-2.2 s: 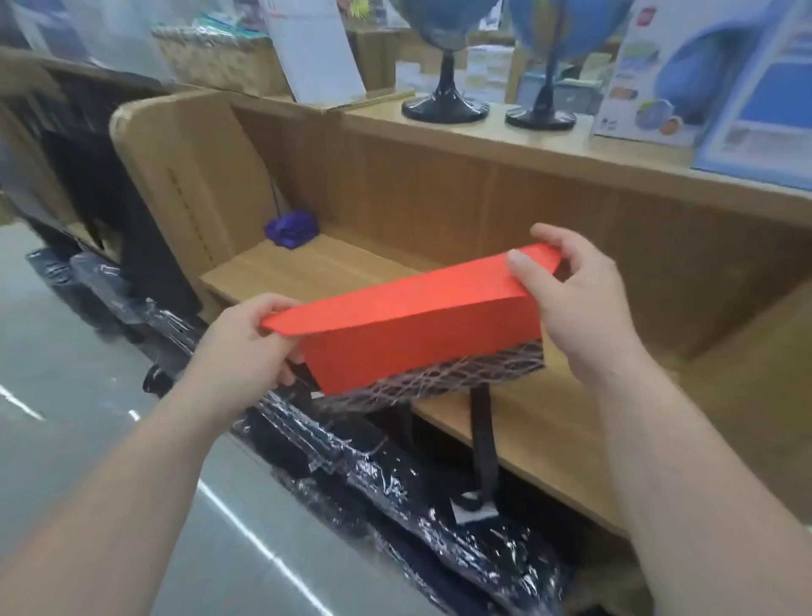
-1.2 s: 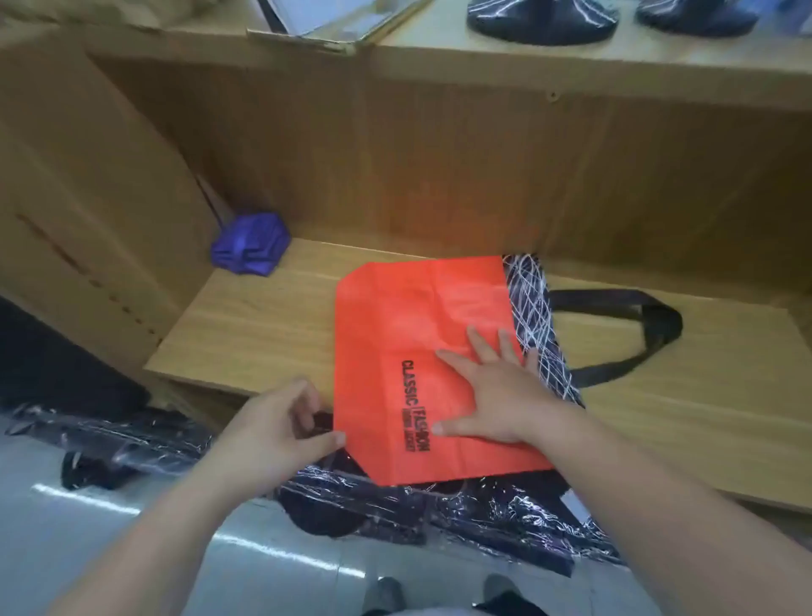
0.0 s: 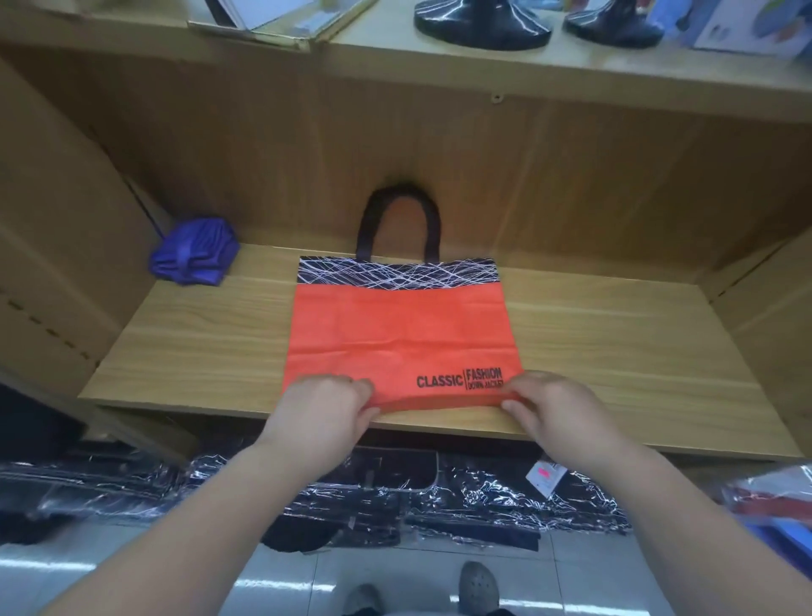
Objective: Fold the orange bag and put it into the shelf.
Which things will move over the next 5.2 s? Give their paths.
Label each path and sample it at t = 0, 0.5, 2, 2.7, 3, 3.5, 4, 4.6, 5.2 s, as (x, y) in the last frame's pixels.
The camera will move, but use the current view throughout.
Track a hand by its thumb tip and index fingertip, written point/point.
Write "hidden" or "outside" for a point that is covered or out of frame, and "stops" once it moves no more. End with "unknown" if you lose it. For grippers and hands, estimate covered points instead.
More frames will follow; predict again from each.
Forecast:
orange tote bag with black handles: (401, 335) (412, 341) (418, 354) (423, 368) (420, 369) (413, 372) (414, 373) (380, 362) (467, 365)
left hand: (380, 401)/(363, 396) (340, 395)/(335, 369) (328, 365)/(328, 352) (321, 378)/(316, 362) (319, 363)/(305, 369) (342, 365)/(301, 346) (352, 373)/(311, 338) (336, 332)/(339, 317) (426, 396)/(455, 341)
right hand: (502, 406)/(497, 399) (501, 391)/(495, 367) (500, 375)/(498, 363) (523, 405)/(522, 378) (509, 369)/(519, 339) (506, 375)/(492, 349) (418, 422)/(417, 365) (370, 441)/(378, 368) (547, 371)/(518, 337)

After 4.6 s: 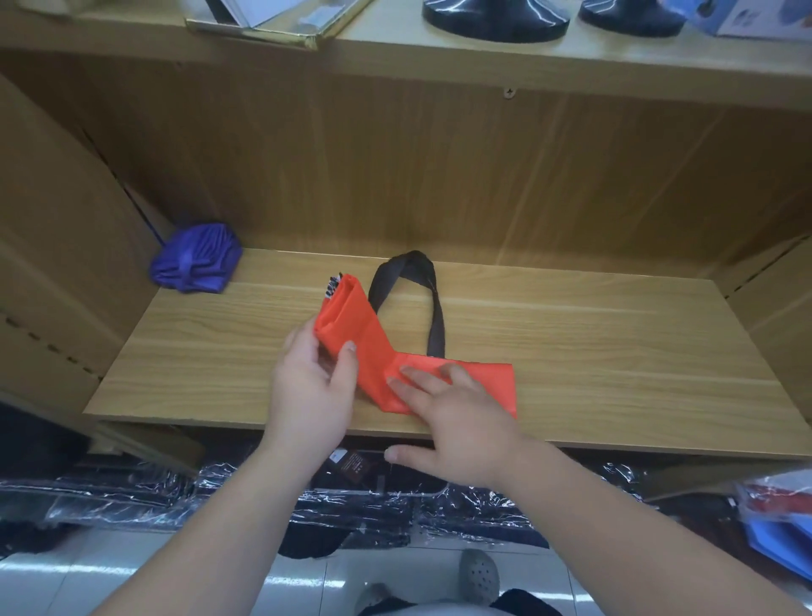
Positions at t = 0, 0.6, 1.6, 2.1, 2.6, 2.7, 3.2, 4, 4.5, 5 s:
orange tote bag with black handles: (393, 371) (483, 371) (462, 374) (478, 394) (477, 409) (476, 410) (472, 405) (475, 416) (485, 381) (462, 360)
left hand: (348, 341)/(351, 326) (441, 403)/(469, 346) (506, 440)/(494, 380) (496, 437)/(493, 396) (464, 399)/(467, 386) (463, 393)/(465, 383) (458, 380)/(446, 361) (463, 393)/(470, 377) (479, 357)/(468, 347) (432, 336)/(423, 329)
right hand: (386, 452)/(390, 375) (568, 377)/(534, 340) (522, 448)/(498, 382) (510, 434)/(503, 411) (476, 392)/(465, 388) (474, 389)/(460, 377) (467, 384)/(461, 365) (477, 424)/(484, 391) (511, 405)/(514, 346) (596, 370)/(595, 370)

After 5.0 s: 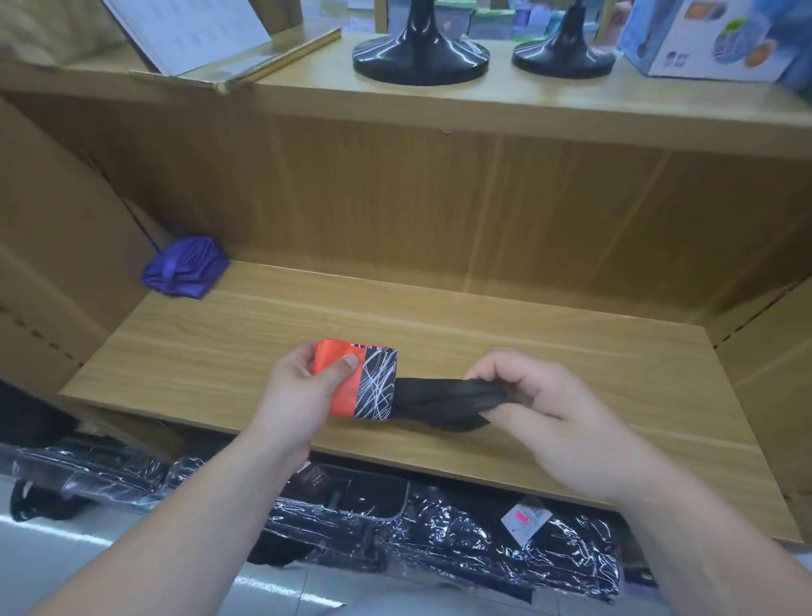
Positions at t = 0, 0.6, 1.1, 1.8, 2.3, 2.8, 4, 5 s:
orange tote bag with black handles: (359, 381) (354, 320) (380, 399) (352, 337) (391, 365) (405, 365) (441, 386) (483, 350)
left hand: (354, 356)/(348, 348) (345, 295)/(349, 287) (380, 375)/(374, 360) (347, 314)/(344, 306) (391, 339)/(391, 329) (415, 343)/(408, 327) (438, 361)/(448, 351) (484, 309)/(507, 295)
right hand: (472, 406)/(459, 405) (434, 438)/(444, 424) (571, 273)/(484, 274) (486, 361)/(444, 443) (493, 316)/(463, 281) (429, 354)/(424, 339) (466, 374)/(438, 328) (518, 301)/(501, 295)

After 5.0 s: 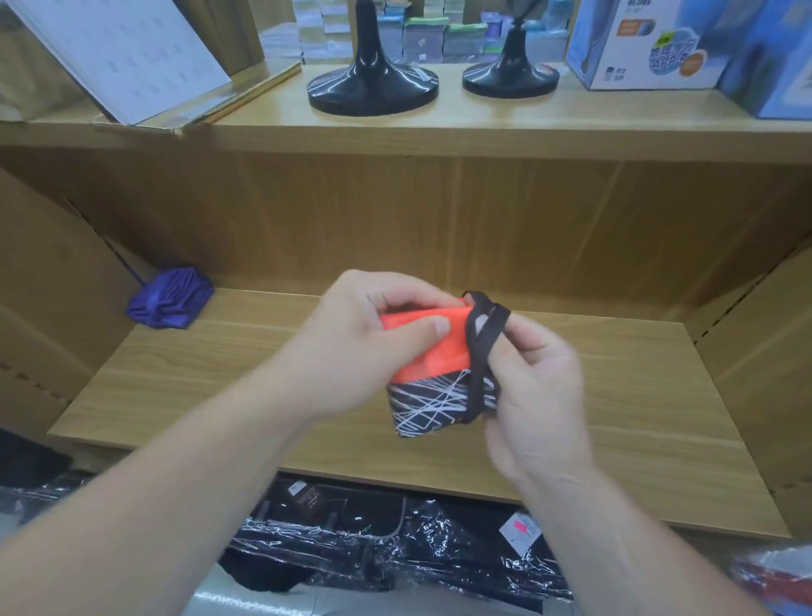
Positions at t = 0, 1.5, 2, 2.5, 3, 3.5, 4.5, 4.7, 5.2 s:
orange tote bag with black handles: (439, 368) (450, 387) (436, 373) (444, 399) (446, 408) (454, 446) (432, 398) (399, 375) (324, 318)
left hand: (439, 328)/(458, 314) (457, 351)/(434, 323) (444, 348)/(431, 343) (457, 382)/(441, 377) (465, 378)/(444, 373) (461, 417)/(444, 413) (425, 373)/(428, 353) (415, 373)/(377, 339) (326, 337)/(320, 301)
right hand: (468, 318)/(453, 314) (502, 349)/(448, 337) (476, 351)/(455, 348) (460, 382)/(460, 378) (462, 367)/(476, 396) (489, 341)/(466, 313) (439, 389)/(446, 353) (411, 362)/(426, 347) (340, 335)/(348, 302)

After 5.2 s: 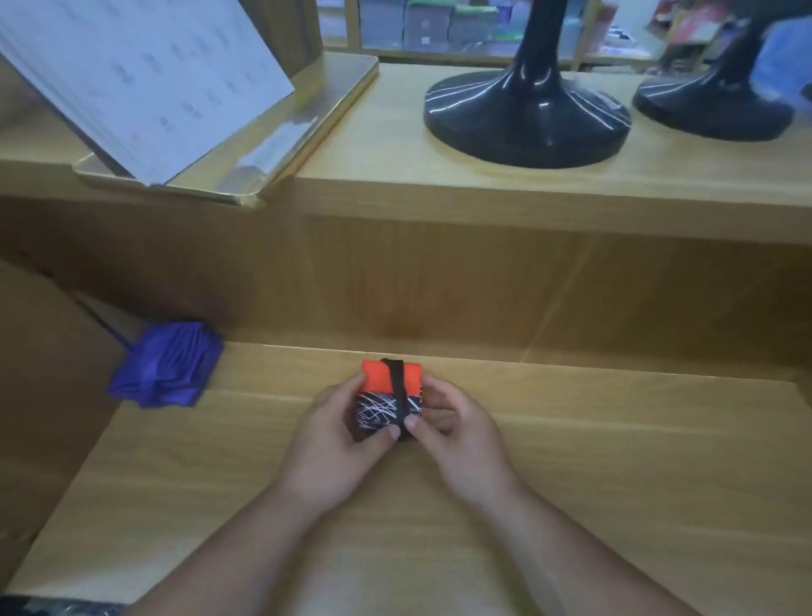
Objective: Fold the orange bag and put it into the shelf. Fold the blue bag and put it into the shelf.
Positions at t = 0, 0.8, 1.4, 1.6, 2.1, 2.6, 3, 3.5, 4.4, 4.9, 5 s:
orange tote bag with black handles: (390, 398) (381, 371) hidden hidden hidden hidden hidden hidden hidden hidden hidden
left hand: (397, 428)/(383, 375) (408, 413)/(399, 375) outside outside outside outside outside outside outside outside outside
right hand: (410, 419)/(417, 375) (502, 461)/(516, 440) outside outside outside outside outside outside outside outside outside

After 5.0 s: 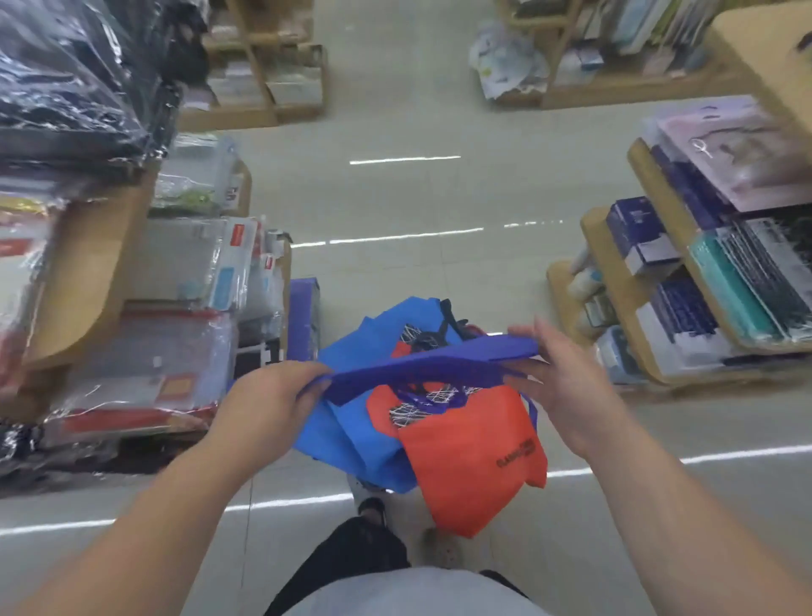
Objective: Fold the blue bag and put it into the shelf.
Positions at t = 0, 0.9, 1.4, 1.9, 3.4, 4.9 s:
dark blue tote bag: (425, 367) outside outside outside outside outside
right hand: (531, 320)/(506, 333) outside unknown

